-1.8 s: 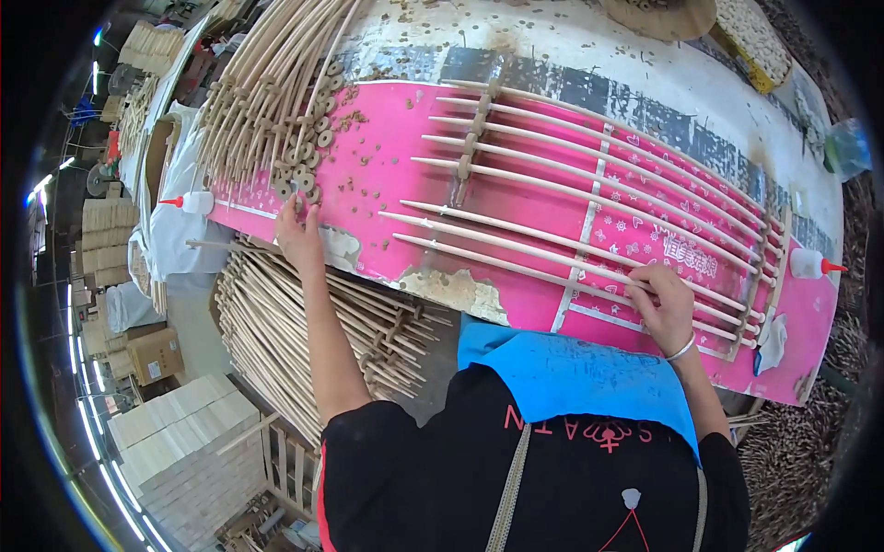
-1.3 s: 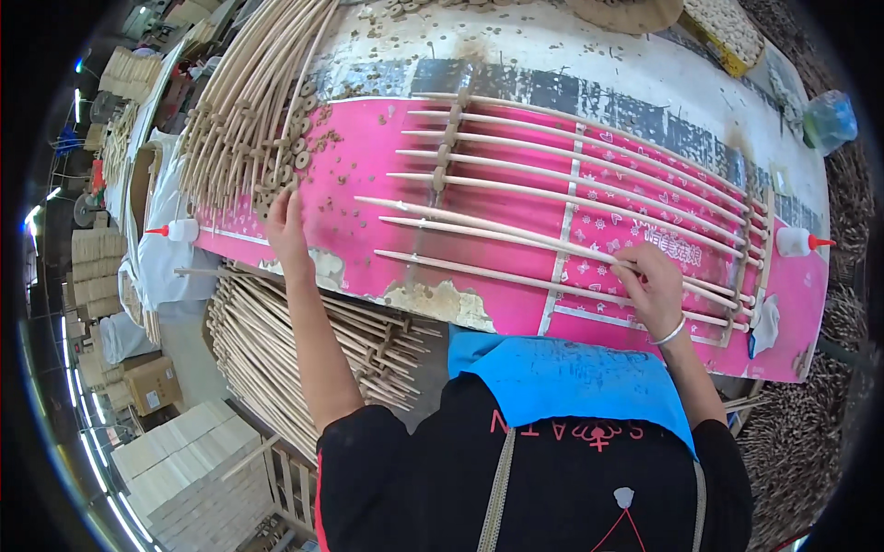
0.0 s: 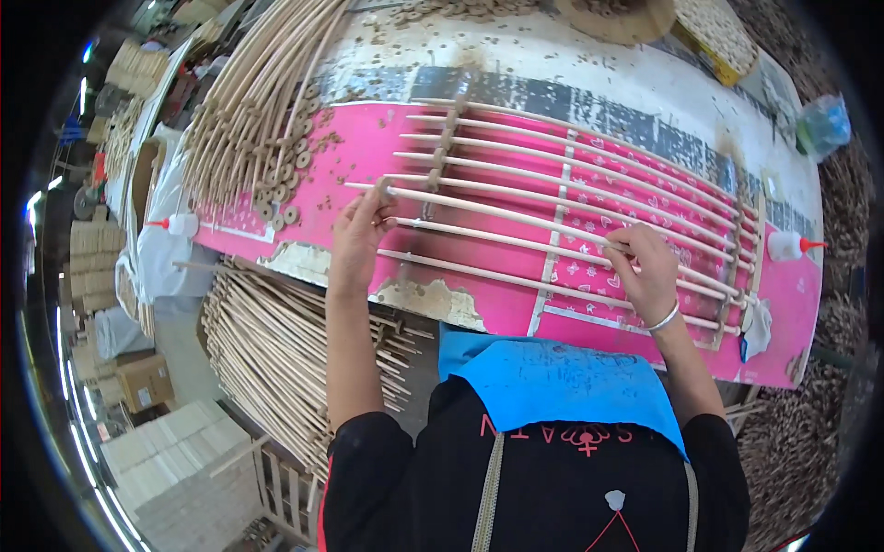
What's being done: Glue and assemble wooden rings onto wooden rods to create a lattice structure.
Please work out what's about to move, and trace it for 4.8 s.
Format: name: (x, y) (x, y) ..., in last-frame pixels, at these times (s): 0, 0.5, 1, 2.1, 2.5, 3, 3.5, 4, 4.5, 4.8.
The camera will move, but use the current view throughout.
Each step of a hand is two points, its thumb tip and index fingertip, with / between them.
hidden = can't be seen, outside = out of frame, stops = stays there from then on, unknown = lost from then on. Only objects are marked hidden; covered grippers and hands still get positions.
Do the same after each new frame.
wooden rod with ball end: (552, 226) (509, 225) (480, 234) (664, 215) (711, 241) (730, 251) (729, 256) (734, 255) (690, 212) (668, 225)
small wooden ring: (383, 189) (363, 210) (354, 236) (550, 97) (650, 117) (709, 163) (709, 173) (712, 162) (632, 111) (571, 110)
few round wooden beads: hidden hidden hidden hidden hidden hidden (686, 22) (659, 5) (210, 310) (219, 377)
left hand: (366, 193)/(383, 186) (360, 209)/(375, 208) (345, 238)/(363, 235) outside (619, 16)/(622, 12) (693, 36)/(694, 34) (687, 32)/(687, 32) outside (191, 334)/(188, 300) (205, 405)/(195, 375)
right hand: (610, 252)/(616, 242) (592, 240)/(594, 229) (573, 234)/(572, 231) (693, 258)/(697, 254) (726, 298)/(729, 296) (743, 334)/(742, 334) (742, 335)/(740, 337) (742, 336)/(737, 335) (726, 306)/(722, 304) (711, 296)/(704, 295)

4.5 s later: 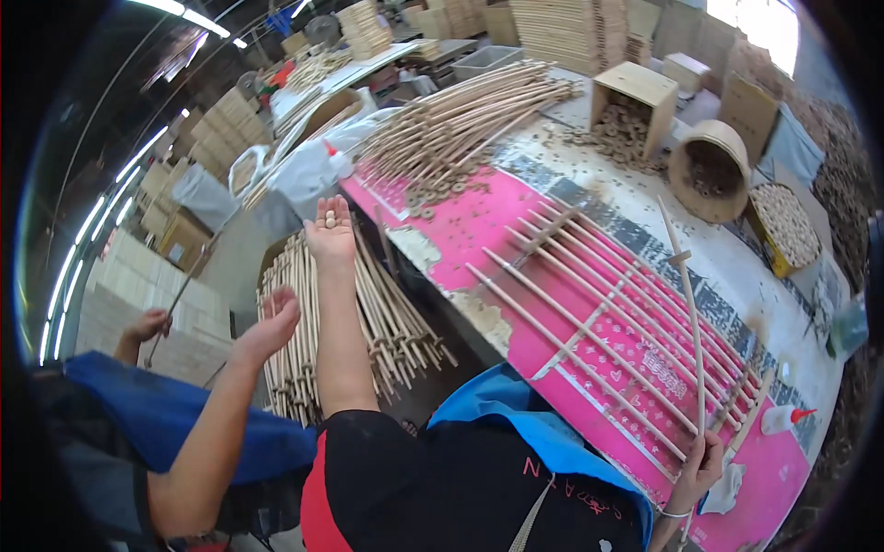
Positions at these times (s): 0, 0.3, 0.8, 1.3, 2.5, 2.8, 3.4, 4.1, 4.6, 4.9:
wooden rod with ball end: (696, 345) (680, 336) (664, 325) (660, 353) (608, 377) (614, 340) (613, 347) (609, 349) (609, 341) (609, 341)
small wooden ring: (680, 257) (631, 238) (604, 241) (598, 247) (535, 265) (523, 241) (528, 242) (520, 259) stops
few round wooden beads: (330, 219) (291, 263) hidden hidden hidden hidden hidden hidden hidden hidden
left hand: (304, 220)/(323, 200) (264, 267)/(277, 245) (259, 284)/(266, 269) (282, 289)/(298, 270) (489, 215)/(497, 199) (456, 215)/(464, 203) (467, 227)/(473, 216) (482, 240)/(487, 225) (429, 208)/(431, 196) (433, 202)/(434, 188)
right hand: (702, 439)/(699, 438) (690, 416)/(685, 417) (682, 408)/(676, 412) (675, 415)/(673, 414) (630, 388)/(638, 386) (621, 334)/(627, 336) (626, 342)/(630, 342) (625, 347)/(630, 345) (623, 367)/(631, 356) (617, 372)/(623, 359)

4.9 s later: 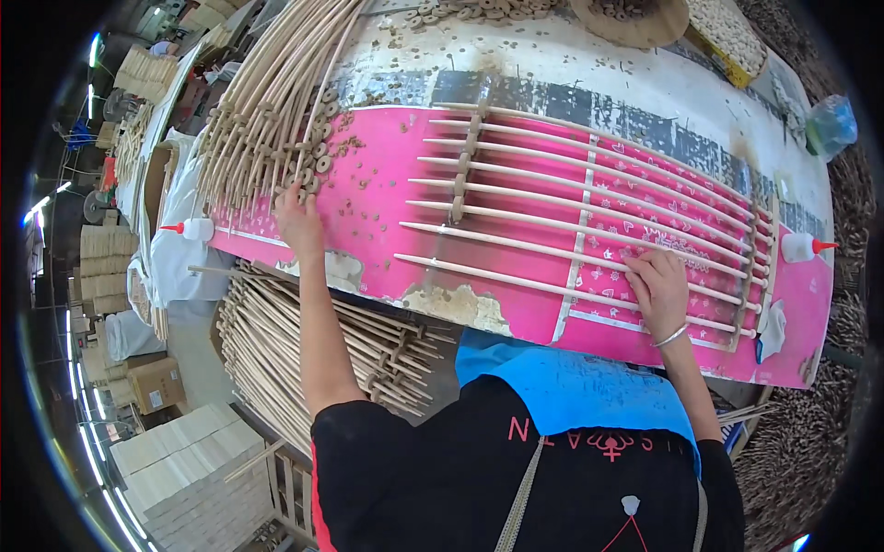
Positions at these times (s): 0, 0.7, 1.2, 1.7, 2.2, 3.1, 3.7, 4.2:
small wooden ring: (300, 193) (359, 169) (398, 208) (428, 221) (428, 217) (458, 232) stops
left hand: (309, 197)/(298, 182) (350, 172)/(353, 158) (384, 205)/(385, 185) (418, 222)/(377, 195) (402, 220)/(361, 195) (450, 244)/(450, 217) (309, 227)/(299, 211) (313, 219)/(301, 209)
right hand: (632, 275)/(632, 259) (641, 273)/(640, 264) (634, 272)/(636, 262) (634, 275)/(639, 267) (622, 267)/(628, 266) (626, 269)/(634, 265) (627, 308)/(635, 287) (627, 301)/(631, 292)

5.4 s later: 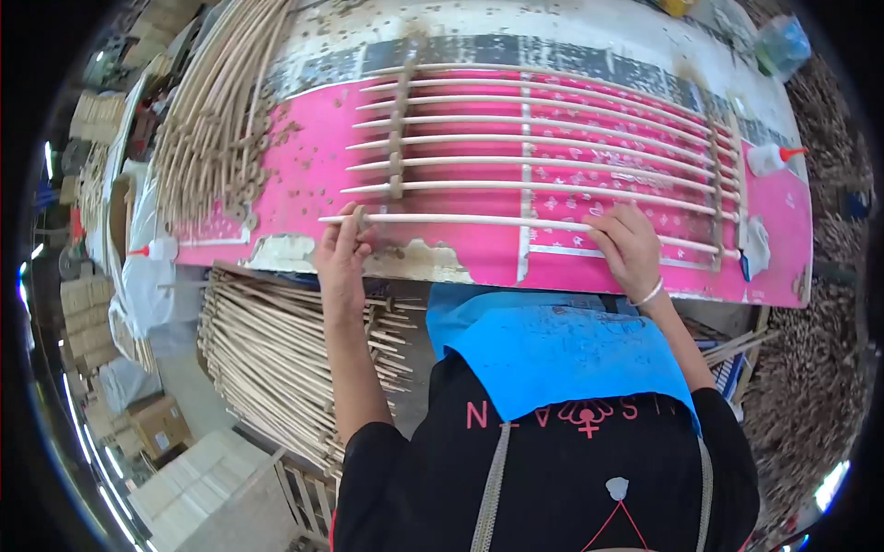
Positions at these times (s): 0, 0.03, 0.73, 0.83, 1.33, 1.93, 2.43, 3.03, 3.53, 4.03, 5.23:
wooden rod with ball end: (541, 186) (541, 186) (541, 186) (541, 186) (541, 186) (541, 186) (541, 186) (541, 186) (533, 199) (531, 208) (246, 412)
wooden rod with ball end: (539, 224) (536, 222) (526, 214) (533, 216) (534, 218) (551, 221) (562, 215) (548, 221) (544, 219) (537, 217) (250, 406)
small wooden ring: (359, 218) (357, 218) (347, 224) (373, 216) (382, 219) (399, 208) (416, 217) (414, 212) (419, 197) (380, 205) hidden
left hand: (348, 217)/(352, 205) (351, 216)/(353, 204) (330, 235)/(334, 228) (336, 235)/(328, 224) (388, 235)/(379, 207) (408, 226)/(389, 199) (501, 203)/(506, 173) (525, 223)/(537, 192) (521, 213)/(534, 188) (532, 213)/(548, 193) (252, 423)/(249, 425)
right hand: (590, 234)/(592, 221) (590, 235)/(592, 220) (558, 220)/(568, 214) (571, 221)/(578, 215) (577, 220)/(583, 214) (593, 225)/(600, 216) (618, 241)/(623, 230) (597, 226)/(597, 219) (595, 221)/(598, 213) (625, 255)/(627, 246) (613, 233)/(609, 224)

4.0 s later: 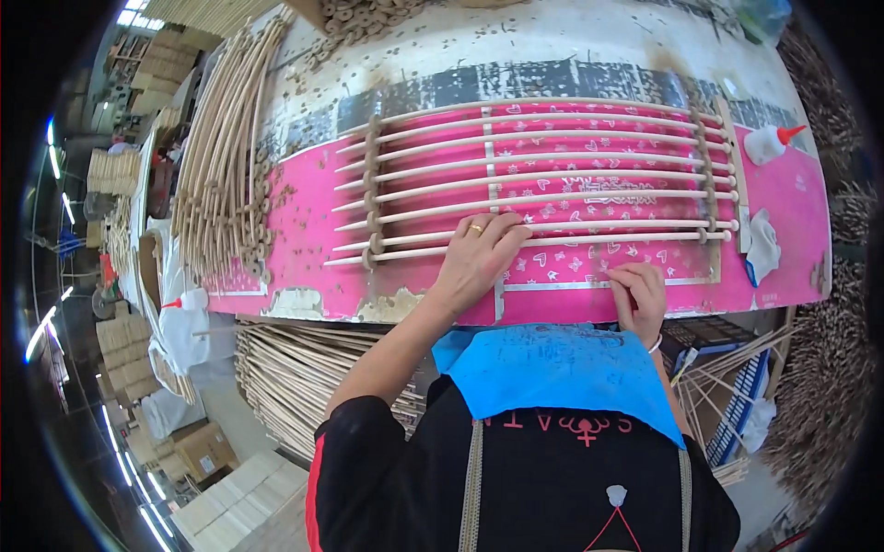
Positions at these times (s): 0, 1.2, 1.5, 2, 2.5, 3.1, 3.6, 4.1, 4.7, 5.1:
wooden rod with ball end: (532, 197) (532, 197) (532, 197) (532, 197) (532, 197) (553, 199) (548, 200) (486, 216) (302, 440) (315, 421)
wooden rod with ball end: (536, 228) (284, 431) (299, 415) hidden hidden hidden hidden hidden hidden hidden
wooden rod with ball end: (536, 241) (280, 437) (295, 415) hidden hidden hidden hidden hidden hidden hidden
wooden rod with ball end: (528, 175) (528, 175) (528, 175) (528, 175) (528, 175) (528, 175) (542, 189) (478, 198) (296, 443) (307, 425)
small wooden ring: (374, 224) (374, 224) (374, 224) (374, 224) (374, 224) (370, 226) (371, 227) (312, 314) hidden hidden
left hand: (515, 249)/(527, 229) (286, 442)/(283, 444) (298, 418)/(298, 421) (306, 415)/(303, 418) (453, 241)/(452, 215) (482, 211)/(484, 196) (483, 214)/(491, 199) (421, 263)/(425, 246) (310, 444)/(303, 444) (312, 421)/(310, 423)
right hand: (615, 281)/(616, 272) (604, 258)/(599, 249) (609, 259)/(604, 249) (597, 265)/(594, 260) (587, 275)/(585, 267) (583, 278)/(581, 270) (585, 278)/(583, 272) (598, 268)/(595, 260) (602, 256)/(596, 248) (614, 261)/(608, 254)

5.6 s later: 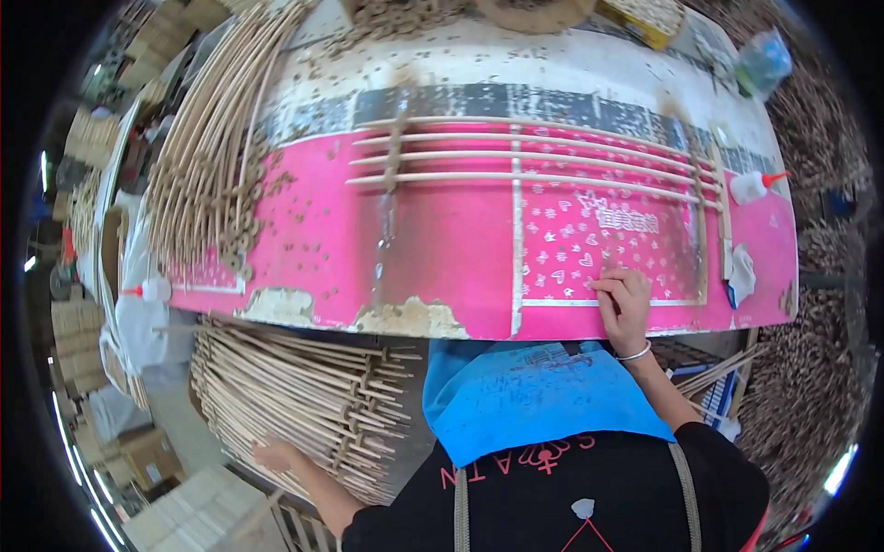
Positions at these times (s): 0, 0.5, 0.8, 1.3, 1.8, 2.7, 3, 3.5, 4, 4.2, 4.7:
pair of wooden rods with rings: (539, 167) (561, 176) (565, 177) (566, 179) (524, 181) (273, 437) (269, 410) hidden hidden hidden hidden
pair of wooden rods with rings: (539, 130) (539, 130) (539, 130) (539, 130) (539, 130) (539, 130) (539, 130) (539, 130) (539, 130) (568, 147) (576, 156)
left hand: (261, 435)/(250, 440) (527, 206)/(539, 180) (528, 186)/(529, 175) (520, 181)/(523, 173) (463, 212)/(465, 200) (273, 432)/(281, 435) (276, 408)/(282, 409) (252, 371)/(239, 369) (537, 130)/(544, 115) (539, 133)/(542, 126) (536, 153)/(540, 146)
right hand: (602, 292)/(599, 285) (589, 298)/(588, 291) (588, 299)/(587, 291) (586, 302)/(583, 292) (588, 297)/(586, 289) (606, 279)/(602, 273) (615, 286)/(611, 279) (600, 295)/(598, 289) (586, 304)/(585, 293) stops

